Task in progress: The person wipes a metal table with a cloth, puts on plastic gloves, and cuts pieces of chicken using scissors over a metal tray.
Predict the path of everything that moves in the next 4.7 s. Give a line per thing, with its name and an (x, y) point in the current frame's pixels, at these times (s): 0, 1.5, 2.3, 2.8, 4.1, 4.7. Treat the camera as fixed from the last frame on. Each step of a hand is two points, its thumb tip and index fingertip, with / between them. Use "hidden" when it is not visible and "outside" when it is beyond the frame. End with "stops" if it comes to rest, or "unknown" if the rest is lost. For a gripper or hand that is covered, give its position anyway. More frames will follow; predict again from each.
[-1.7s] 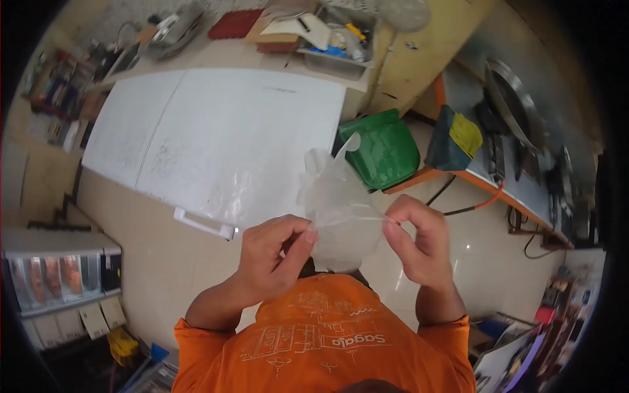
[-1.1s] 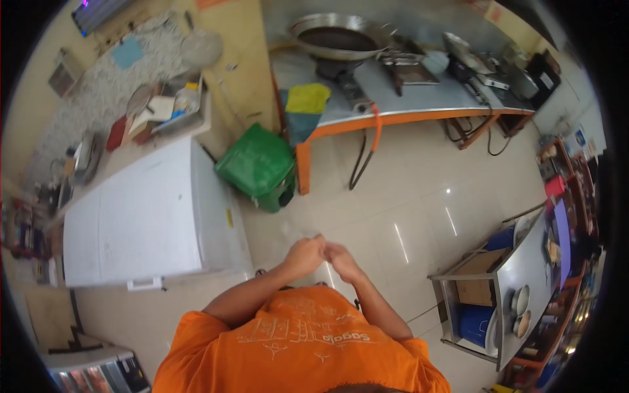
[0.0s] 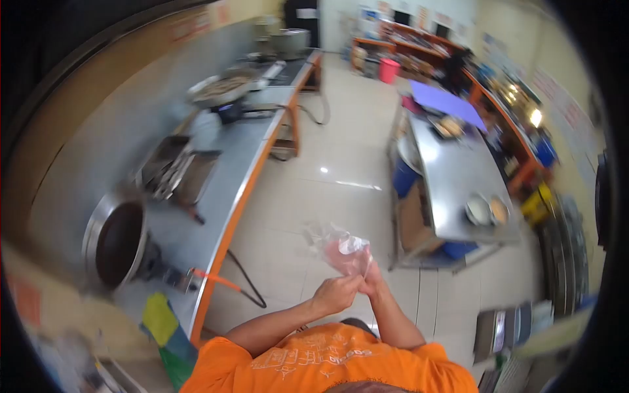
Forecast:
left hand: (354, 287)/(358, 283) (386, 87)/(384, 88) (373, 64)/(370, 66) (381, 52)/(381, 51) (354, 39)/(354, 39) (335, 29)/(334, 29)
right hand: (366, 241)/(341, 241) (399, 71)/(396, 74) (378, 52)/(377, 54) (381, 59)/(380, 61) (348, 44)/(348, 45) (327, 39)/(327, 40)

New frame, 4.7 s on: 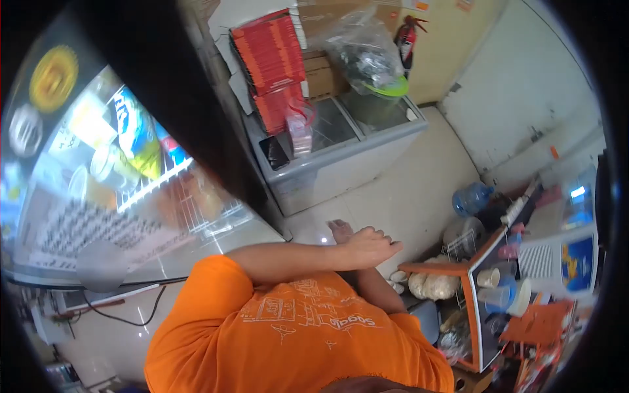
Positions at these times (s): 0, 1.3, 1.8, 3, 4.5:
left hand: (379, 252)/(381, 247) (346, 190)/(332, 194) (354, 216)/(340, 217) (283, 362)/(289, 359) outside
right hand: (327, 225)/(329, 222) (291, 183)/(288, 202) (313, 172)/(303, 180) outside (96, 384)/(98, 384)

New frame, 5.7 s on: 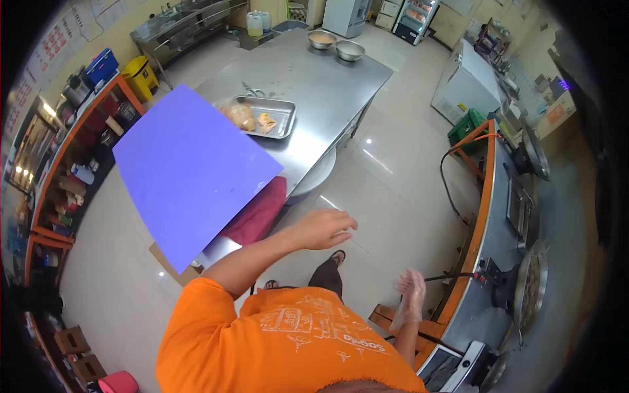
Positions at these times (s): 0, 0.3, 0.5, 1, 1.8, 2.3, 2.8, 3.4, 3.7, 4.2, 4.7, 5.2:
rectangular metal tray: (263, 117) (263, 117) (263, 117) (266, 114) (294, 108) stops
metal kitchen scissors: (253, 90) (253, 90) (253, 90) (253, 90) (256, 84) (310, 87) (308, 86) (298, 85) (299, 97) (272, 163) (280, 172) (280, 172)
plastic bag of chicken: (238, 115) (238, 115) (238, 115) (243, 109) (277, 105) (275, 115) (286, 119) stops
small yellowish chicken piece: (264, 119) (264, 119) (264, 119) (269, 114) (294, 106) stops
small pale chicken piece: (268, 126) (268, 126) (268, 126) (274, 120) (305, 107) stops
left hand: (346, 235)/(349, 226) (358, 167)/(355, 158) (310, 140)/(294, 136) (290, 123)/(266, 128) (293, 130)/(284, 135) (266, 107)/(263, 108) (266, 124)/(260, 123) (280, 108)/(275, 107) (280, 108)/(270, 106) (290, 142)/(263, 149) (290, 121)/(275, 120) (311, 81)/(309, 82)
right hand: (411, 272)/(406, 270) (423, 195)/(418, 198) (405, 127)/(400, 131) (323, 73)/(321, 80) (268, 80)/(264, 80) (314, 90)/(316, 89) (318, 86)/(318, 83) (302, 83)/(302, 83) (301, 88)/(299, 90) (289, 104)/(284, 109) (289, 68)/(278, 88) (320, 54)/(310, 79)

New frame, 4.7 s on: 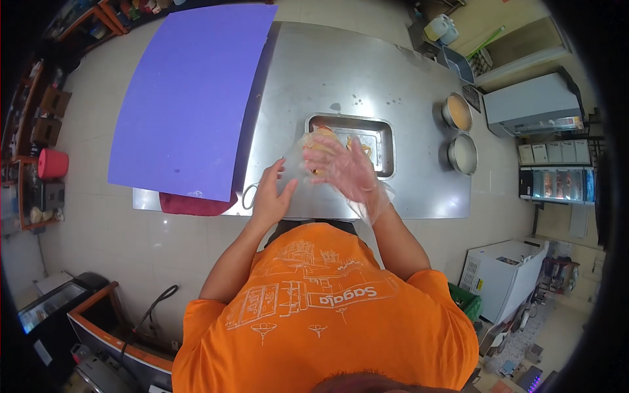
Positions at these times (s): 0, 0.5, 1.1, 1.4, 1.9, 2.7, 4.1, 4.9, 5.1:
left hand: (292, 183)/(283, 162) (356, 180)/(353, 177) (380, 190)/(374, 191) (405, 196)/(400, 203) (356, 183)/(352, 187) (379, 215)/(371, 217) (508, 266)/(504, 261) (505, 298)/(507, 299) (510, 305)/(509, 305)
right hand: (357, 135)/(316, 140) (409, 166)/(359, 177) (423, 197)/(391, 189) (408, 200)/(389, 184) (406, 172)/(366, 179) (443, 226)/(408, 207) (488, 297)/(488, 296) (494, 309)/(494, 309) (500, 306)/(501, 306)

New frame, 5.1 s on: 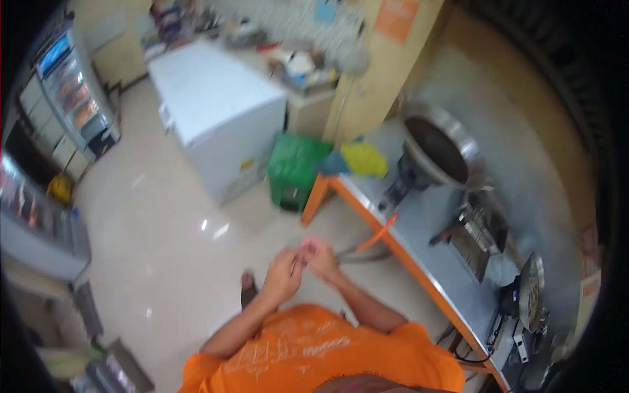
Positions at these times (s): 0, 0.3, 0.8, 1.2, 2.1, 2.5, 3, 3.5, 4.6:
left hand: (296, 257)/(295, 255) (270, 219)/(275, 221) (297, 173)/(310, 185) (378, 193)/(381, 185) (519, 342)/(525, 337) (503, 390)/(502, 389) outside unknown
right hand: (301, 250)/(301, 250) (263, 217)/(266, 216) (290, 205)/(293, 210) (361, 224)/(360, 232) (487, 351)/(486, 355) outside outside outside outside

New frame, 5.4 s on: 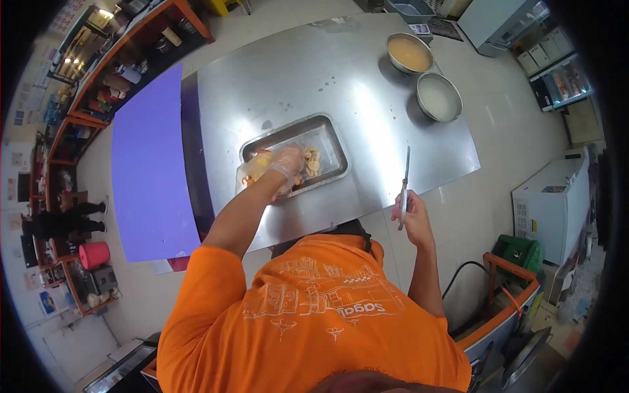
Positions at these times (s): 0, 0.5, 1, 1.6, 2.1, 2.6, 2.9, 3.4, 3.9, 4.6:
metal kitchen scissors: (404, 191) (363, 175) (378, 174) (333, 174) (351, 187) (349, 185) (353, 183) (364, 173) (367, 158) (364, 157)
small yellowish chicken piece: (307, 155) (318, 144) (319, 142) (304, 112) (307, 150) (303, 154) (311, 142) (310, 137) (302, 140) (300, 149)
left hand: (301, 156)/(300, 152) (299, 142)/(298, 138) (328, 146)/(318, 146) (307, 116)/(308, 111) (304, 140)/(302, 139) (299, 145)/(298, 146) (295, 137)/(293, 144) (309, 140)/(308, 138) (304, 145)/(302, 139) (301, 147)/(298, 150)
right hand: (392, 208)/(395, 202) (362, 185)/(364, 195) (375, 182)/(377, 193) (340, 176)/(337, 201) (360, 190)/(352, 211) (357, 187)/(347, 207) (360, 184)/(352, 206) (371, 174)/(361, 194) (372, 159)/(365, 181) (370, 160)/(363, 179)

